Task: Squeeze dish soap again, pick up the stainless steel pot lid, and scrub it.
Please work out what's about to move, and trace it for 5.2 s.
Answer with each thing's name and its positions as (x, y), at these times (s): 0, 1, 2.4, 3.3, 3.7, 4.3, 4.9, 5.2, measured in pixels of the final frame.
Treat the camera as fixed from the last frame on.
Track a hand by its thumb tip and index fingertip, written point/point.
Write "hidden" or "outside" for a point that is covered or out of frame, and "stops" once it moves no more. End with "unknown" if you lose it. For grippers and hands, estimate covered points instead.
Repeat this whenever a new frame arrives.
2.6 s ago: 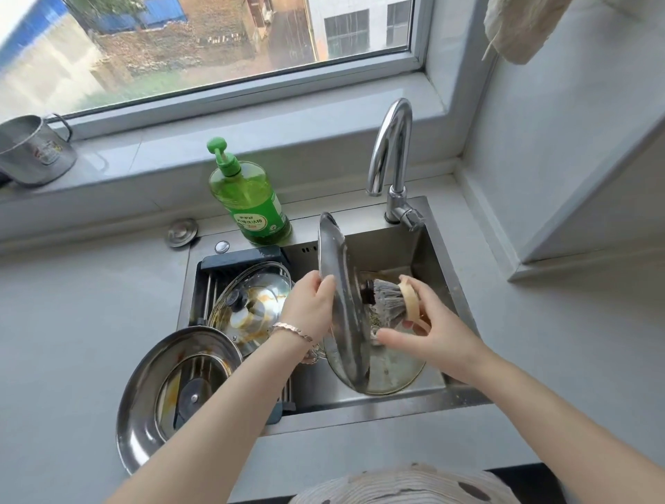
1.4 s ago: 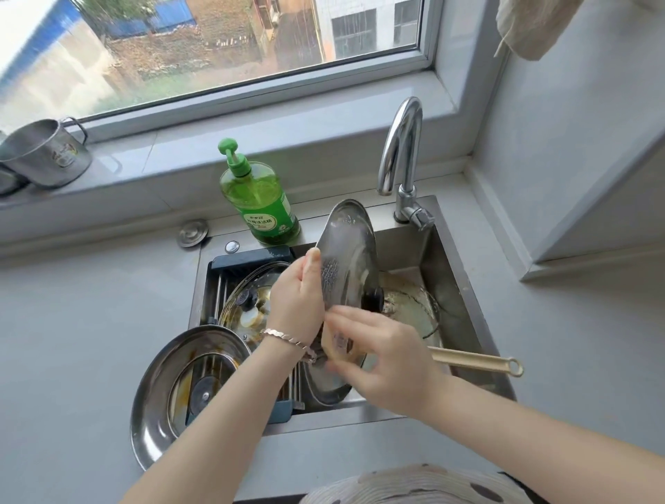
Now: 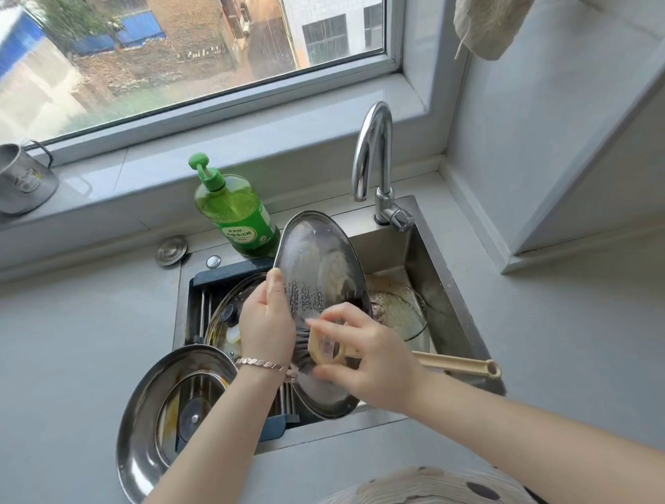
stainless steel pot lid with black knob: (322, 296) (308, 301) (286, 299) (299, 308) (301, 318) (322, 334) (311, 333) (324, 336)
dish brush with long beige handle: (335, 346) (351, 310) (343, 340) (337, 345) (379, 348) (383, 321) (363, 332) (360, 300)
left hand: (271, 266)/(283, 303) (250, 259)/(259, 303) (218, 262)/(243, 297) (223, 297)/(258, 310) (218, 299)/(236, 313) (231, 299)/(255, 319) (233, 291)/(252, 331) (282, 288)/(281, 337)
right hand: (309, 366)/(298, 313) (338, 313)/(342, 280) (326, 347)/(324, 309) (318, 367)/(308, 323) (362, 357)/(353, 319) (370, 321)/(367, 303) (351, 334)/(348, 314) (338, 304)/(352, 297)

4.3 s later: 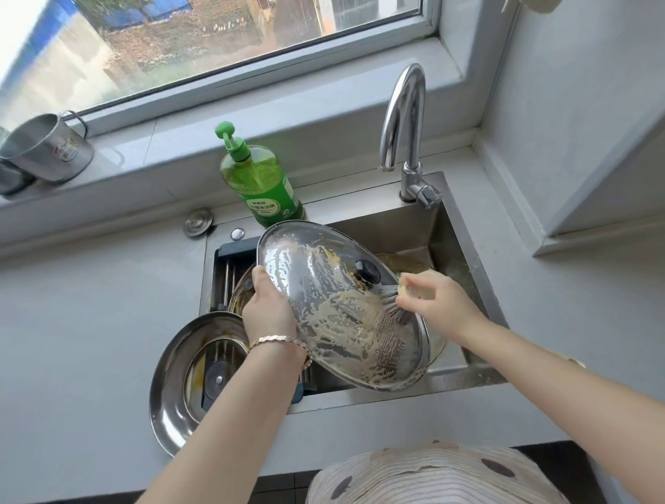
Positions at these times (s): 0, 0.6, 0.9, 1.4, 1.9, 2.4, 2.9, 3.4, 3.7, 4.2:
stainless steel pot lid with black knob: (343, 304) (333, 302) (345, 305) (345, 300) (344, 314) (351, 317) (358, 325) (360, 317) (355, 286) (340, 302)
dish brush with long beige handle: (405, 296) (385, 306) (383, 274) (400, 279) (394, 297) (382, 282) (445, 317) (408, 260) (413, 292) (366, 287)
left hand: (255, 265)/(278, 286) (258, 258)/(275, 296) (306, 257)/(303, 304) (290, 262)/(300, 297) (315, 278)/(318, 318) (315, 283)/(326, 313) (295, 281)/(291, 297) (307, 244)/(311, 261) (345, 275)/(345, 269) (305, 281)/(339, 280)
right hand: (392, 295)/(390, 278) (373, 306)/(370, 287) (361, 276)/(375, 271) (377, 276)/(391, 273) (376, 282)/(391, 289) (366, 282)/(379, 281) (397, 276)/(412, 296) (367, 282)/(378, 279) (373, 252)/(389, 263) (361, 290)/(367, 261)

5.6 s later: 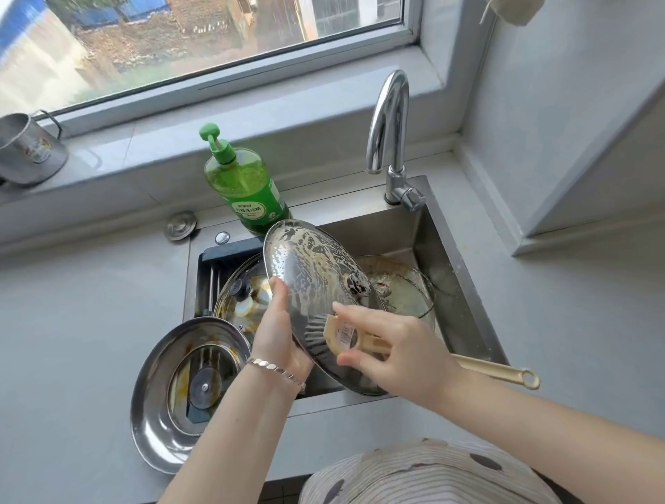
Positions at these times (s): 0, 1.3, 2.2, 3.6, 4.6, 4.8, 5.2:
stainless steel pot lid with black knob: (322, 296) (298, 291) (335, 327) (323, 315) (296, 289) (294, 287) (299, 295)
dish brush with long beige handle: (346, 335) (341, 342) (330, 292) (363, 302) (373, 310) (368, 308) (368, 339)
left hand: (277, 273)/(320, 277) (250, 265)/(284, 269) (275, 284)/(306, 296) (275, 286)/(297, 299) (245, 272)/(267, 289) (240, 275)/(261, 290) (240, 282)/(260, 293)
right hand: (336, 354)/(329, 301) (331, 363)/(320, 316) (317, 308)/(314, 265) (354, 303)/(357, 287) (362, 316)/(365, 291) (359, 322)/(359, 287) (357, 356)/(347, 307)

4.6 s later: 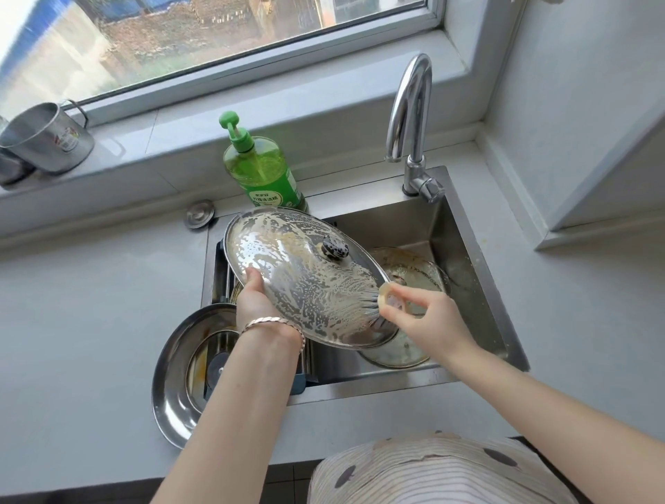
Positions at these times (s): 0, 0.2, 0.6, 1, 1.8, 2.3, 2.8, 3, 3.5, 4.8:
stainless steel pot lid with black knob: (312, 277) (310, 275) (315, 284) (310, 278) (349, 307) (358, 295) (342, 288) (338, 289) (338, 276) (332, 278)
dish brush with long beige handle: (389, 300) (383, 298) (384, 328) (392, 326) (401, 250) (416, 286) (380, 284) (410, 294) (391, 282) (391, 292)
left hand: (262, 259)/(284, 277) (257, 262)/(277, 277) (257, 269)/(276, 280) (248, 265)/(267, 278) (279, 260)/(293, 273) (329, 269)/(338, 271) (297, 273)/(339, 270) (282, 280)/(324, 274) (298, 266)/(334, 266) (283, 264)/(326, 259)
right hand: (378, 306)/(381, 282) (374, 312)/(375, 277) (372, 345)/(363, 296) (383, 344)/(371, 304) (365, 271)/(386, 264) (372, 257)/(389, 272) (370, 273)/(378, 256) (396, 286)/(401, 278) (380, 276)/(381, 271) (374, 291)/(378, 287)

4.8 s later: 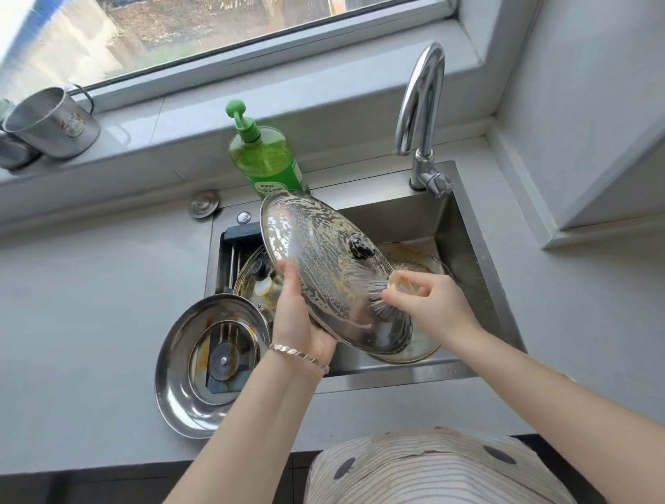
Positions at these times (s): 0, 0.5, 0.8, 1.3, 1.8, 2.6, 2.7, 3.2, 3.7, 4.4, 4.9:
stainless steel pot lid with black knob: (336, 272) (333, 263) (332, 268) (327, 282) (330, 278) (330, 286) (326, 284) (325, 280) (334, 284) (344, 291) (333, 272)
dish brush with long beige handle: (395, 288) (367, 306) (360, 301) (360, 309) (347, 314) (373, 348) (401, 331) (414, 307) (395, 295) (421, 264) (428, 278)
left hand: (287, 256)/(330, 252) (284, 257)/(329, 255) (293, 260)/(339, 260) (292, 265)/(333, 268) (278, 265)/(322, 271) (268, 277)/(299, 281) (262, 277)/(290, 280) (268, 268)/(291, 273) (273, 275)/(292, 274) (273, 279)/(295, 277) (262, 268)/(286, 267)
right hand: (377, 287)/(382, 282) (341, 318)/(342, 284) (332, 309)/(332, 273) (332, 322)/(327, 283) (324, 338)/(317, 304) (358, 380)/(345, 344) (383, 344)/(377, 313) (395, 313)/(393, 285) (379, 305)/(377, 275) (409, 266)/(406, 252) (413, 284)/(413, 271)

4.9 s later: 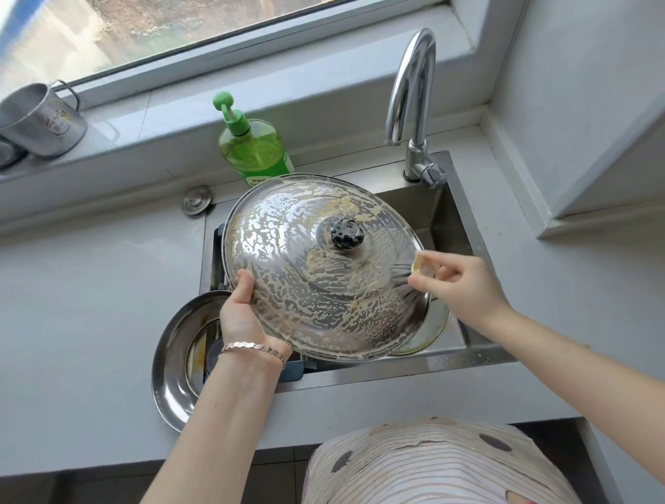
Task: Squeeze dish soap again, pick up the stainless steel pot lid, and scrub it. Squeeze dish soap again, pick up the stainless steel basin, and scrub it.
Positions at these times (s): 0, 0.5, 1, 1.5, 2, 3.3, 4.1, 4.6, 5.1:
stainless steel pot lid with black knob: (326, 266) (317, 261) (304, 261) (304, 268) (338, 281) (394, 271) (395, 275) (388, 286) (388, 286)
dish brush with long beige handle: (422, 269) (421, 275) (387, 296) (404, 282) (458, 267) (489, 203) (441, 231) (336, 235) (282, 200)
left hand: (254, 264)/(279, 261) (254, 264)/(274, 260) (247, 266)/(265, 265) (255, 269)/(272, 268) (297, 238)/(303, 256) (400, 273)/(400, 271) (387, 296)/(403, 263) (223, 119)/(228, 94) (244, 100)/(255, 111)
right hand: (407, 276)/(407, 263) (408, 279)/(419, 255) (370, 307)/(371, 277) (390, 284)/(393, 268) (447, 261)/(453, 253) (486, 190)/(490, 186) (435, 217)/(433, 217) (312, 173)/(299, 195) (265, 136)/(252, 159)

